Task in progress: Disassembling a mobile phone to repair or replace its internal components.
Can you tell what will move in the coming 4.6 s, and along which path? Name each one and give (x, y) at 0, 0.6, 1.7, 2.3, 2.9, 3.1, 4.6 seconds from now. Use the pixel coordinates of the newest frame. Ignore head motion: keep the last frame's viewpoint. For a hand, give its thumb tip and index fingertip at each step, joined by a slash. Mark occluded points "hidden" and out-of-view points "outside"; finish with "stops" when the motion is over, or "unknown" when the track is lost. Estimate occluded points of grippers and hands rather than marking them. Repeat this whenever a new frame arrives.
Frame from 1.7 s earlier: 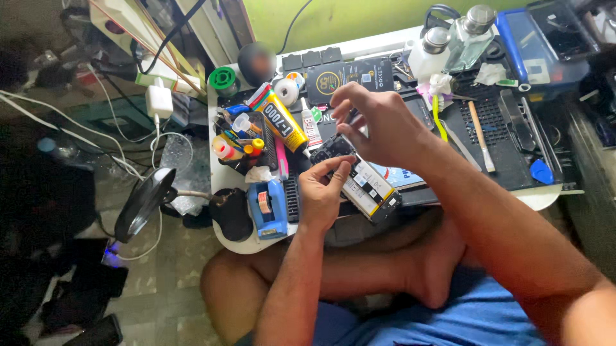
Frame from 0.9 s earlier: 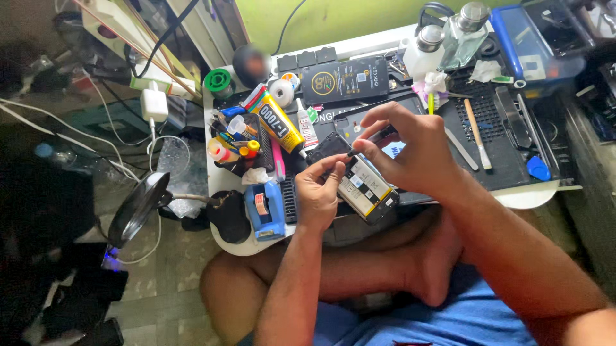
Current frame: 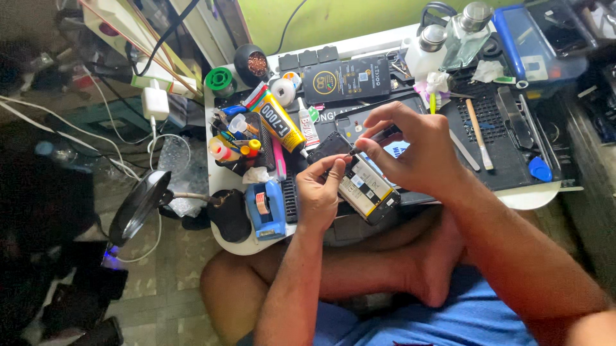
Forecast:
opened smartphone with exposed battery: (355, 178) (355, 179) (353, 179) (352, 182) (351, 182) (351, 182) (347, 190)
black precision screwdriver: (378, 136) (380, 135) (357, 146) (350, 149) (346, 152) (343, 153) (325, 157)
left hand: (344, 160)/(351, 157) (344, 162)/(348, 153) (350, 178)/(309, 128) (353, 179)/(306, 131) (351, 179)/(304, 130) (352, 180)/(303, 132) (349, 172)/(303, 134)
right hand: (362, 144)/(363, 127) (363, 143)/(366, 126) (343, 152)/(339, 135) (336, 153)/(330, 137) (330, 157)/(323, 144) (325, 157)/(325, 146) (326, 168)/(319, 150)

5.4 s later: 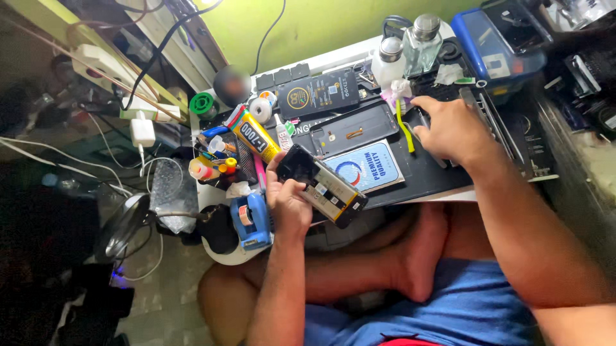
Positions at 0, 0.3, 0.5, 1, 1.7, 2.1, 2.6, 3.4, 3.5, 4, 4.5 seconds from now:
black precision screwdriver: (424, 117) (426, 111) (382, 109) (352, 114) (342, 129) (343, 130) (340, 133) (335, 130) (337, 127) (344, 132) (321, 136)
left hand: (304, 186)/(281, 152) (302, 186)/(279, 155) (302, 185)/(281, 155) (304, 185)/(298, 161) (311, 168)/(310, 162) (310, 168)/(312, 165) (310, 170)/(313, 167) (313, 172)/(315, 168) (312, 173)/(314, 170) (314, 184)/(315, 181) (311, 185)/(314, 181)
right hand: (421, 129)/(417, 102) (418, 124)/(421, 90) (367, 120)/(379, 78) (340, 120)/(351, 89) (327, 136)/(338, 105) (326, 138)/(337, 104) (324, 143)/(334, 107) (320, 143)/(319, 105) (324, 138)/(325, 99) (326, 138)/(334, 103) (311, 138)/(305, 114)

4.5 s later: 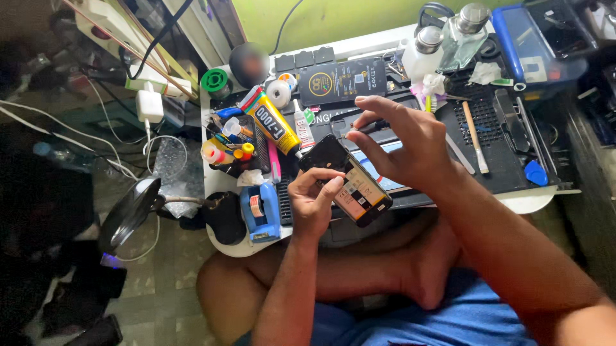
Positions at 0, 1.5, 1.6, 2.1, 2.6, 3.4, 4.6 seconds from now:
black precision screwdriver: (371, 129) (341, 126) (344, 124) (343, 127) (387, 144) (388, 151) (398, 145)
left hand: (341, 181)/(343, 177) (340, 173)/(340, 171) (340, 173)/(340, 170) (340, 177)/(341, 174) (337, 169)/(339, 163) (339, 169)/(339, 165) (333, 177)/(297, 140)
right hand: (356, 130)/(357, 102) (338, 131)/(331, 114) (335, 130)/(334, 115) (332, 131)/(335, 121) (365, 148)/(379, 129) (367, 156)/(379, 144) (373, 147)/(392, 126)

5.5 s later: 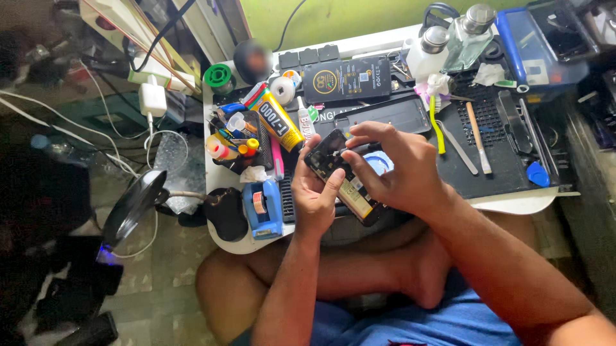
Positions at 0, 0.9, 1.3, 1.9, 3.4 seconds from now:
black precision screwdriver: (361, 147) (351, 133) (353, 131) (390, 107) (381, 130)
left hand: (341, 170)/(314, 137) (344, 171)/(314, 136) (343, 171)/(312, 138) (335, 173)/(300, 141) (327, 159)/(336, 157)
right hand: (350, 152)/(350, 132) (338, 140)/(336, 121) (341, 137)/(342, 123) (377, 103)/(389, 80) (362, 134)/(376, 107)

